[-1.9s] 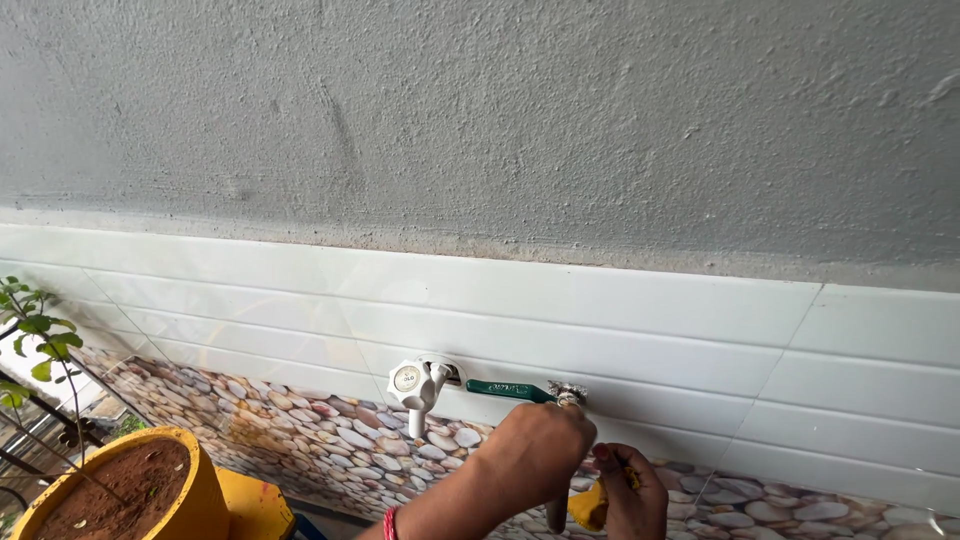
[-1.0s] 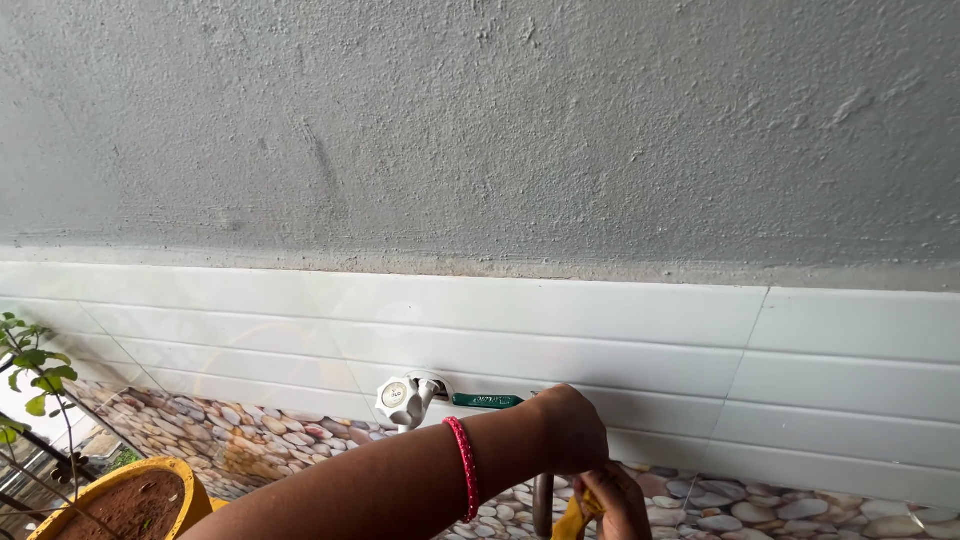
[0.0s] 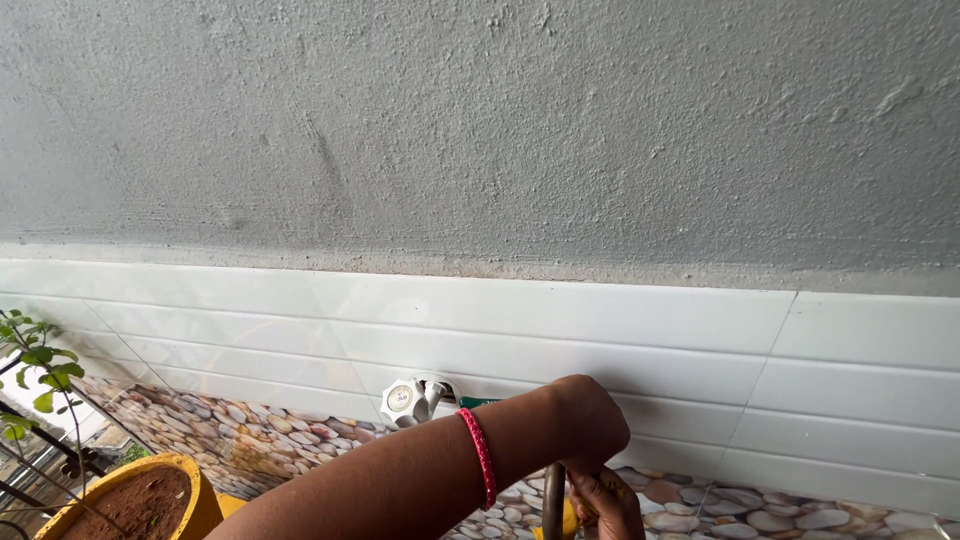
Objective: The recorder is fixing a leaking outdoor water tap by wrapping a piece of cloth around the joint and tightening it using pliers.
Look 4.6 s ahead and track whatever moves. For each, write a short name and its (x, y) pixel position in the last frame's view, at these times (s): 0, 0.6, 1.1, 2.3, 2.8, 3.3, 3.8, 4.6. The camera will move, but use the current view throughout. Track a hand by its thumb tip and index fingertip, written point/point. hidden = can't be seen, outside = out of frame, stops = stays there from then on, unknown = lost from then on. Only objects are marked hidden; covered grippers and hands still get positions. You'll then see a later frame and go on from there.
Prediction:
yellow cloth strip: (569, 516) (591, 509) (559, 525) (571, 509) (578, 529) (610, 493) outside (575, 539)
left hand: (574, 477)/(569, 461) (582, 454)/(578, 448) (581, 471)/(579, 455) (555, 454)/(570, 454) (583, 467)/(555, 456) (565, 464)/(559, 459) (568, 474)/(559, 456) (563, 534)/(548, 458)
right hand: (583, 469)/(573, 470) (551, 474)/(567, 455) (558, 480)/(563, 472) (581, 448)/(581, 441) (575, 477)/(581, 468) (581, 470)/(589, 470) (582, 476)/(580, 466) (582, 483)/(583, 479)

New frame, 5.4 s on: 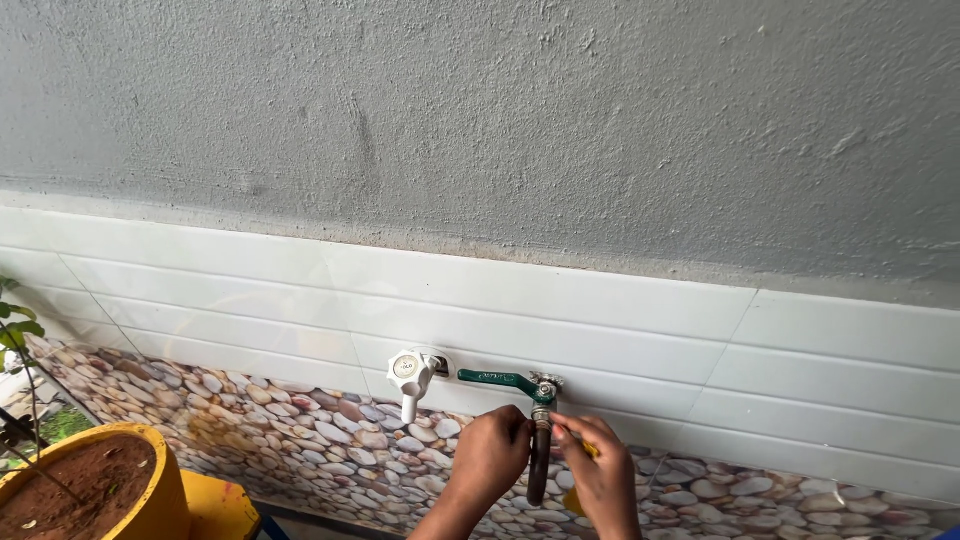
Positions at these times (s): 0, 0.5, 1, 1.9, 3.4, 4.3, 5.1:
yellow cloth strip: (576, 495) (564, 469) (569, 472) (579, 476) (559, 517) (558, 514) (576, 516)
left hand: (530, 424)/(523, 433) (533, 419)/(528, 419) (536, 421)/(524, 397) (534, 422)/(539, 428) (548, 409)/(552, 420) (545, 413)/(540, 415) (551, 461)/(543, 454)
right hand: (564, 430)/(564, 412) (561, 414)/(557, 413) (592, 447)/(593, 440) (562, 416)/(563, 416) (537, 433)/(544, 444) (533, 434)/(548, 439) (567, 456)/(557, 433)

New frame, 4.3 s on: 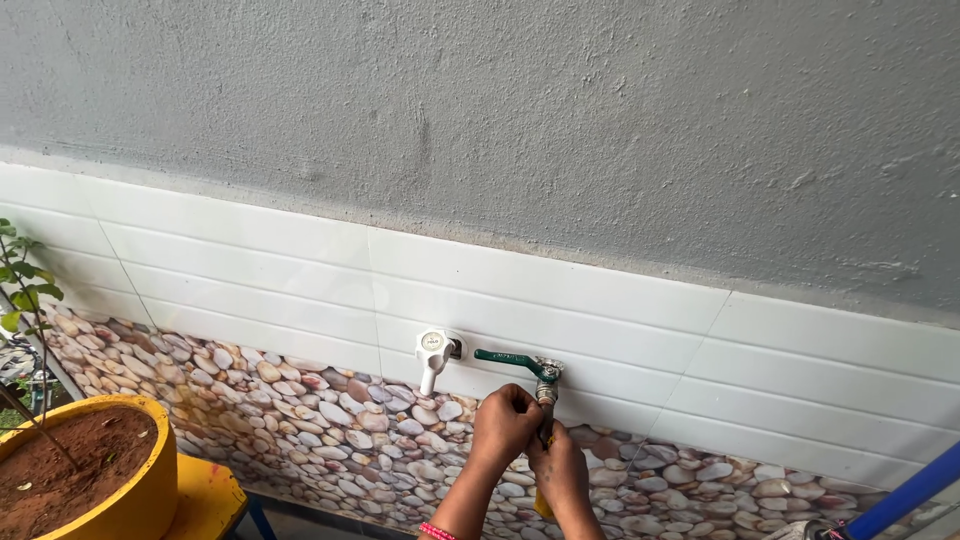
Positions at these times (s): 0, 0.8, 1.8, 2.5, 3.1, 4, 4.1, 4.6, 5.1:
yellow cloth strip: (543, 503) (561, 502) (556, 491) (559, 503) (576, 424) (563, 485) (566, 486) (553, 482) (567, 489)
left hand: (537, 408)/(531, 410) (543, 450)/(537, 443) (539, 411)/(545, 416) (512, 459)/(508, 443) (541, 419)/(549, 428) (521, 442)/(531, 443) (518, 439)/(526, 441) (544, 421)/(549, 419) (541, 420)/(549, 425)
right hand: (523, 428)/(534, 434) (554, 449)/(544, 429) (562, 439)/(548, 432) (567, 421)/(551, 424) (580, 425)/(590, 406) (560, 431)/(549, 427) (565, 429)/(555, 425) (564, 420)/(552, 424) (572, 434)/(565, 426)

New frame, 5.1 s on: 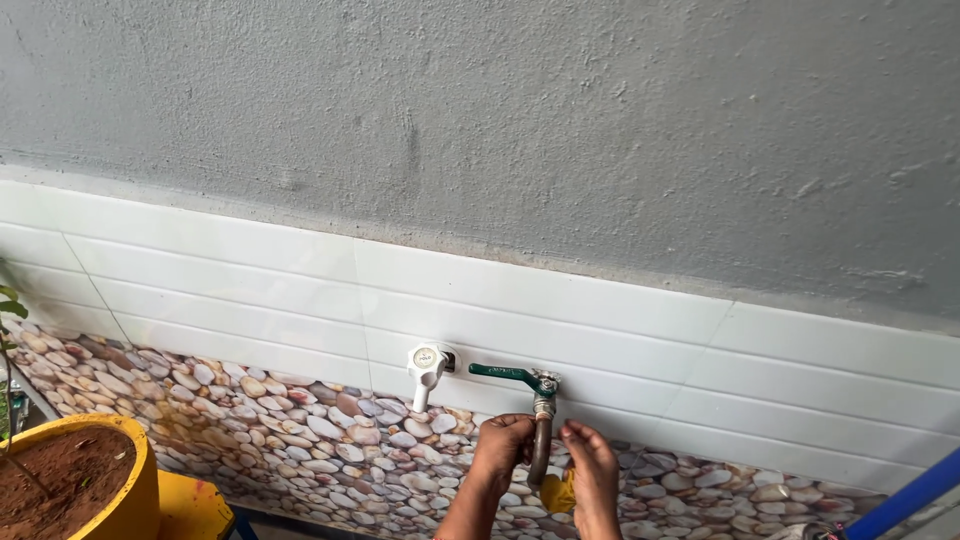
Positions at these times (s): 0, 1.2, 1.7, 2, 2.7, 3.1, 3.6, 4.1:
yellow cloth strip: (559, 490) (505, 352) (505, 352) (507, 364) (513, 405) (579, 420) (523, 400) (534, 399)
left hand: (533, 421)/(541, 426) (500, 371)/(473, 352) unknown
right hand: (563, 435)/(557, 426) (492, 379)/(466, 366) (505, 379)/(503, 350) (488, 400)/(487, 367) (545, 416)/(535, 384) (592, 411)/(601, 394) (533, 413)/(545, 390) (554, 412)/(557, 402)

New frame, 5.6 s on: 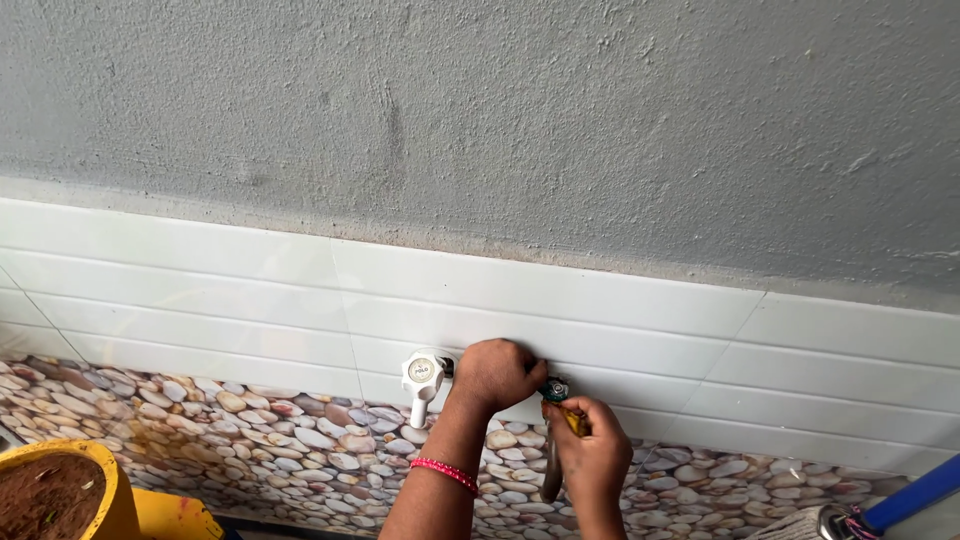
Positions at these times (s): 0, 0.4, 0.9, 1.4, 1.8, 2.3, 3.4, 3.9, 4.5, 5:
yellow cloth strip: (574, 422) (574, 400) (556, 412) (574, 427) (569, 420) (559, 417) (539, 396) (557, 412) (541, 404) (548, 405)
left hand: (545, 366)/(524, 376) (546, 365)/(525, 377) (543, 362)/(525, 374) (544, 360)/(525, 370) (544, 358)/(526, 370) (550, 359)/(529, 369) (531, 398)/(536, 385) (545, 406)/(538, 395) (543, 407)/(540, 395) (546, 407)/(544, 399)
right hand: (558, 408)/(575, 407) (573, 403)/(571, 391) (567, 411)/(571, 401) (580, 412)/(575, 405) (557, 418)/(563, 410) (553, 403)/(563, 401) (579, 417)/(609, 372) (584, 416)/(597, 370) (581, 416)/(575, 373) (574, 412)/(576, 374)

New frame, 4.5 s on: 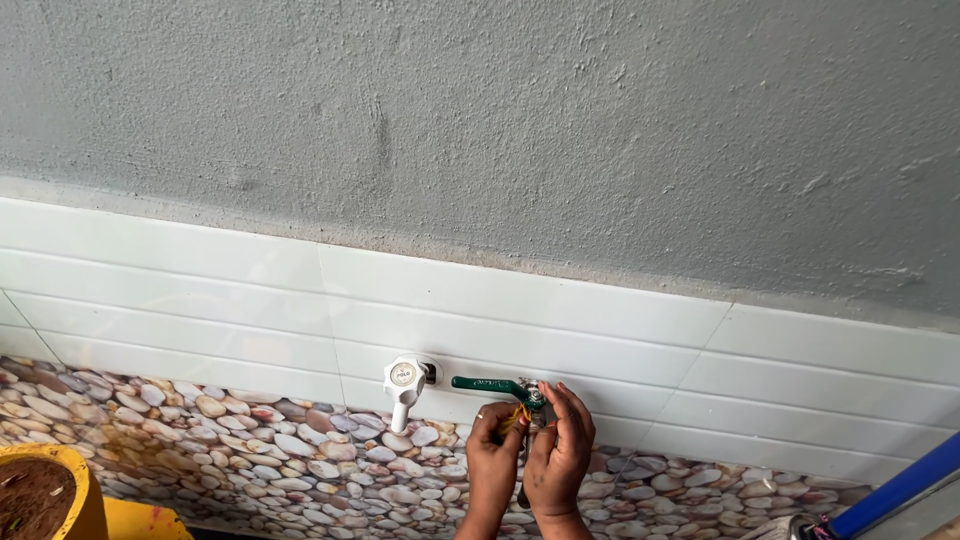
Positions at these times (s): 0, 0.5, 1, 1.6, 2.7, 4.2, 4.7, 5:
yellow cloth strip: (516, 415) (522, 416) (520, 414) (525, 419) (518, 381) (520, 435) (512, 421) (514, 414)
left hand: (519, 418)/(516, 407) (521, 418)/(519, 410) (510, 419)/(510, 404) (515, 428)/(522, 409) (499, 396)/(504, 373) (530, 378)/(517, 383) (525, 382)/(515, 387) (522, 368)/(525, 385)
right hand: (552, 425)/(546, 384) (546, 422)/(547, 385) (547, 424)/(544, 388) (550, 424)/(542, 389) (552, 422)/(543, 393) (544, 422)/(540, 391) (525, 409)/(533, 382) (523, 407)/(527, 388)

